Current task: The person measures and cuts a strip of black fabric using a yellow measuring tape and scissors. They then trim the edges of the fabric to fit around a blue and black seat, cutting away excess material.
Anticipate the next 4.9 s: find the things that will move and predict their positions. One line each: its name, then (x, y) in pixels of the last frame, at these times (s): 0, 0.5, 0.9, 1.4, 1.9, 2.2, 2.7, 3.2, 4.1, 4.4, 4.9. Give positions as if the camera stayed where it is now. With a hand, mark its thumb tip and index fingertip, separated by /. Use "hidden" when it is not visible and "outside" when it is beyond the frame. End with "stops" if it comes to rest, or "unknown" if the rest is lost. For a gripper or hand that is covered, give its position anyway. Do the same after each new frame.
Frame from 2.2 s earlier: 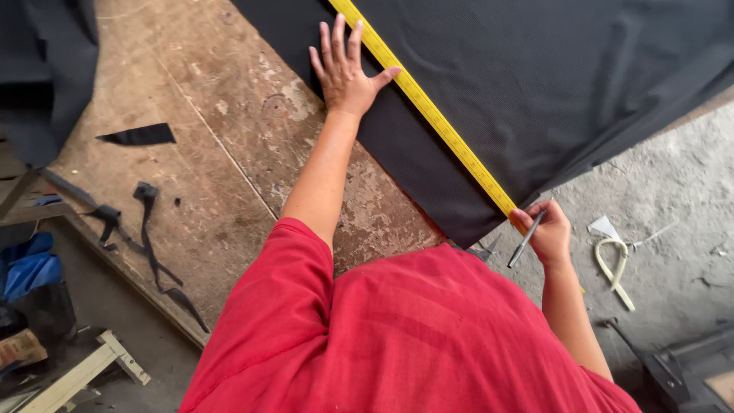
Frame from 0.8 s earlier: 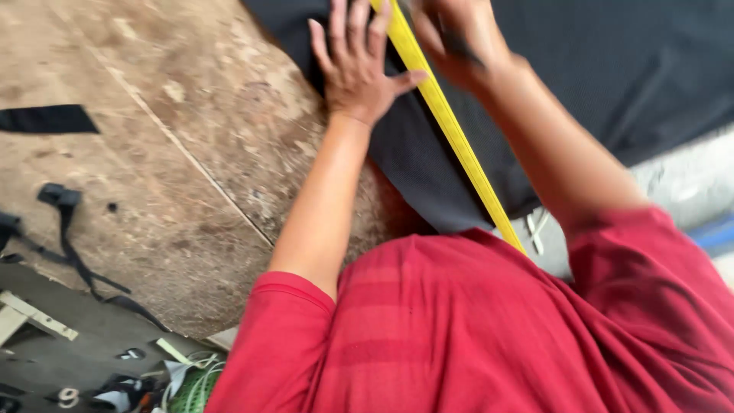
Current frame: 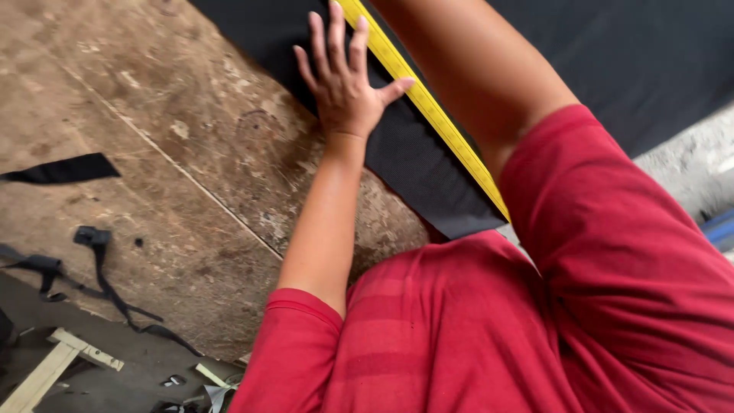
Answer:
long yellow ruler: (427, 109) (450, 125) (464, 115) outside outside stops
grey pen: (498, 171) (529, 230) (594, 303) outside stops
scissors with maroon handles: hidden hidden hidden outside outside outside (587, 291) (562, 275) (522, 258) (511, 251) (487, 239)
black fabric strip: (396, 138) (396, 138) (396, 138) (396, 138) (396, 138) (457, 198) (448, 213) (449, 215) (440, 238) (437, 237) (429, 242)
left hand: (419, 78)/(359, 19) (423, 80)/(362, 19) (432, 134)/(404, 107) (501, 230)/(524, 216) (520, 231)/(523, 229) (528, 234)/(524, 230) (521, 236)/(519, 235) (520, 244)/(520, 241) (521, 277)/(515, 270) (517, 278)/(513, 273) (508, 293)/(511, 290)
right hand: (388, 33)/(404, 42) (507, 191)/(519, 200) (546, 253)/(570, 258) outside outside outside (555, 274)/(558, 261) (534, 248)/(532, 247) (489, 225)/(493, 218) (473, 212)/(476, 197) (448, 188)/(453, 168)

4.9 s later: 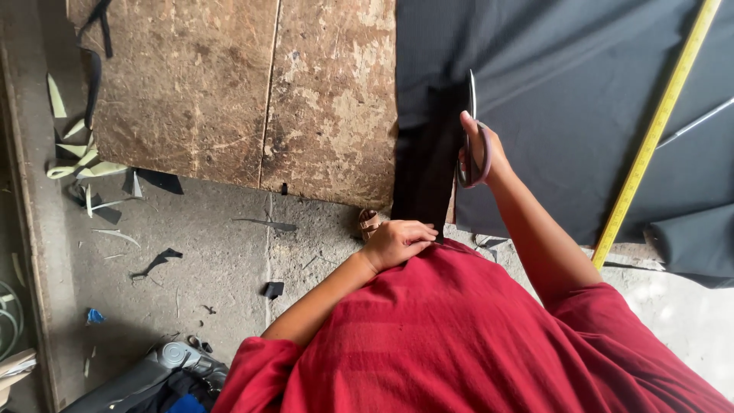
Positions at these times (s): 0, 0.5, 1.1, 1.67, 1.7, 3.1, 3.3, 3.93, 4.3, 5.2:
scissors with maroon handles: (474, 132) (474, 84) (478, 39) (484, 2) (483, 1) outside outside outside outside outside
black fabric strip: (430, 120) (427, 117) (425, 98) (419, 89) (419, 88) (431, 42) (431, 41) (425, 58) (426, 88) (425, 87)
left hand: (431, 242)/(435, 242) (417, 246)/(421, 246) (395, 256)/(395, 255) (379, 266)/(380, 263) (377, 266)/(379, 263) (370, 256)/(372, 236) (371, 264)/(376, 243) (369, 280)/(374, 259) (364, 295)/(363, 278) (369, 309)/(365, 291)
right hand: (459, 115)/(457, 131) (462, 66)/(461, 88) (467, 12)/(465, 49) outside/(466, 13) outside/(468, 11) outside outside outside outside outside

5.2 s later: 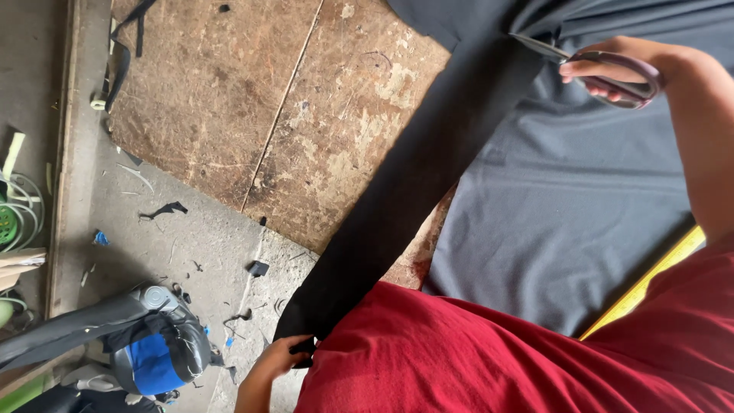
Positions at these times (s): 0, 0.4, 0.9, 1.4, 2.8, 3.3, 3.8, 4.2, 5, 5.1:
scissors with maroon handles: (587, 67) (542, 60) (525, 48) (514, 37) (426, 154) (246, 370) outside (65, 404) outside outside
black fabric strip: (419, 178) (403, 189) (374, 202) (392, 174) (376, 224) (222, 398) outside outside outside outside
left hand: (307, 358)/(312, 336) (303, 364)/(307, 343) (254, 313)/(246, 300) (414, 214)/(416, 188) (362, 260)/(365, 254) (195, 399)/(210, 380) outside outside outside outside
right hand: (560, 69)/(569, 88) (514, 67)/(533, 77) (511, 76)/(508, 70) (519, 71)/(506, 54) (426, 174)/(432, 160) (252, 395)/(237, 349) outside outside/(73, 402) outside outside

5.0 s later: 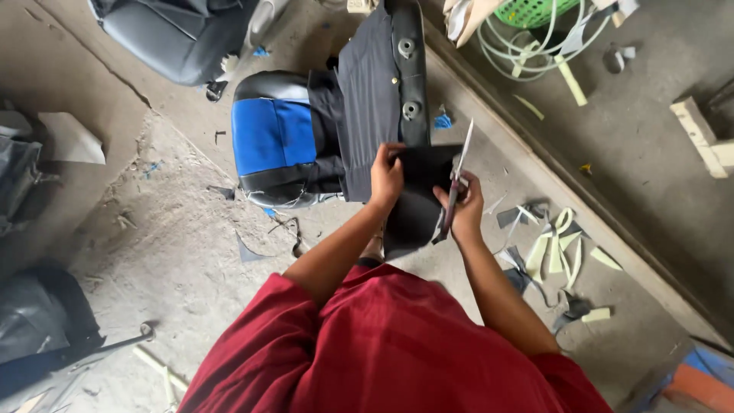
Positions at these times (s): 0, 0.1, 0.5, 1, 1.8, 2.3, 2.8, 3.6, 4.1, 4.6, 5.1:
scissors with maroon handles: (455, 184) (459, 152) (430, 63) (450, 121) (392, 132) (392, 122) (395, 119) (396, 114) (427, 116) (421, 119) (411, 57)
black fabric strip: (415, 195) (418, 162) (428, 133) (355, 188) (373, 142) (370, 147) (372, 147) (376, 146) (380, 145) (376, 103) (375, 63)
left hand: (397, 154)/(400, 143) (398, 128)/(397, 123) (418, 105)/(410, 115) (328, 170)/(336, 189) (384, 116)/(382, 89) (388, 120)/(386, 91) (388, 120)/(386, 90) (388, 118)/(387, 91) (398, 114)/(384, 109) (370, 63)/(372, 53) (381, 20)/(373, 14)
right hand: (435, 186)/(460, 171) (439, 153)/(467, 141) (426, 76)/(441, 56) (436, 128)/(449, 112) (378, 137)/(405, 126) (379, 124)/(407, 115) (379, 120)/(407, 113) (379, 113)/(407, 114) (410, 119)/(435, 115) (405, 124)/(432, 115) (398, 66)/(423, 54)

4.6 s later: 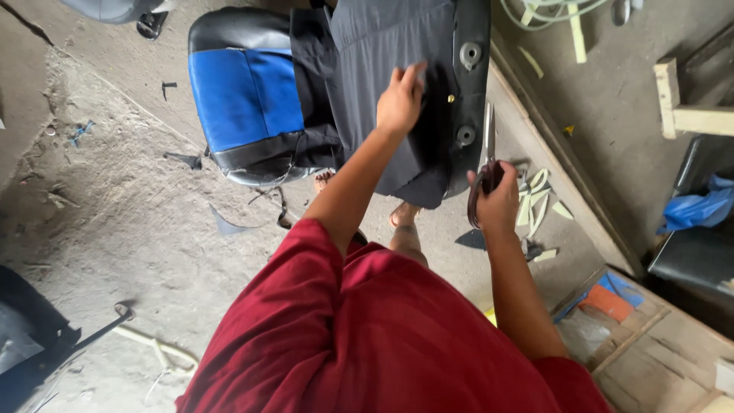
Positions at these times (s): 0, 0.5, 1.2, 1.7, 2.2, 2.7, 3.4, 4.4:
scissors with maroon handles: (486, 170) (488, 98) (499, 192) (477, 157) (417, 76) (449, 97) (554, 175) (495, 106)
black fabric strip: (427, 132) (430, 82) (413, 152) (400, 153) (403, 154) (392, 149) (436, 236) (471, 165)
dark grey fabric seat cover panel: (378, 80) (378, 80) (390, 84) (376, 79) (370, 80) (370, 75) (375, 103) (375, 103)
small gold pin: (451, 99) (451, 99) (448, 100) (417, 101) hidden hidden hidden hidden
left hand: (424, 82)/(426, 66) (446, 29)/(431, 12) (443, 107)/(436, 111) (422, 116)/(411, 115) (416, 116)/(419, 106) (387, 109)/(387, 104) (543, 302)/(555, 280) (476, 124)/(461, 116)
right hand: (469, 174)/(498, 164) (471, 107)/(502, 96) (486, 190)/(507, 184) (459, 159)/(483, 149) (417, 80)/(432, 69) (443, 112)/(455, 89) (528, 181)/(553, 170) (474, 116)/(506, 98)

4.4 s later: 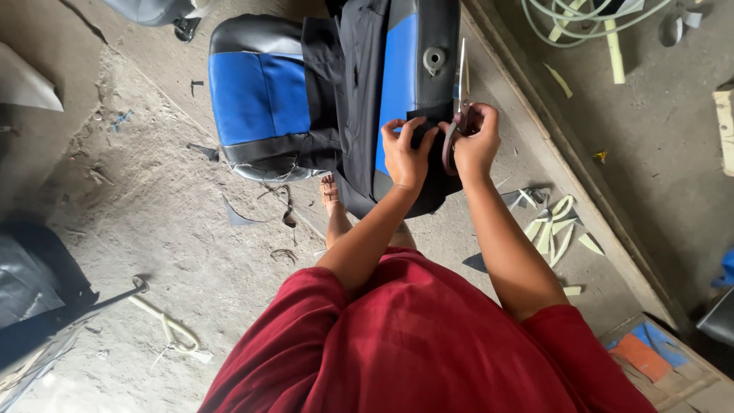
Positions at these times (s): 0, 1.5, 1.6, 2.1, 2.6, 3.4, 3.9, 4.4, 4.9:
scissors with maroon handles: (459, 112) (453, 91) (454, 91) (448, 89) (449, 89) (453, 91) (463, 100) (476, 207) (456, 222)
black fabric strip: (430, 172) (432, 163) (433, 163) (434, 163) (439, 162) (438, 165) (434, 164) (448, 171) (447, 188)
left hand: (437, 130)/(421, 120) (435, 121)/(427, 108) (432, 125)/(428, 108) (438, 129)/(431, 108) (441, 128)/(431, 106) (436, 131)/(419, 107) (405, 226)/(385, 212) (423, 233)/(415, 224) (399, 228)/(398, 224)
right hand: (437, 122)/(469, 105) (438, 109)/(453, 81) (438, 108)/(455, 81) (431, 108)/(447, 79) (438, 104)/(450, 77) (434, 104)/(461, 79) (443, 107)/(470, 85) (461, 202)/(475, 198) (434, 223)/(452, 215)

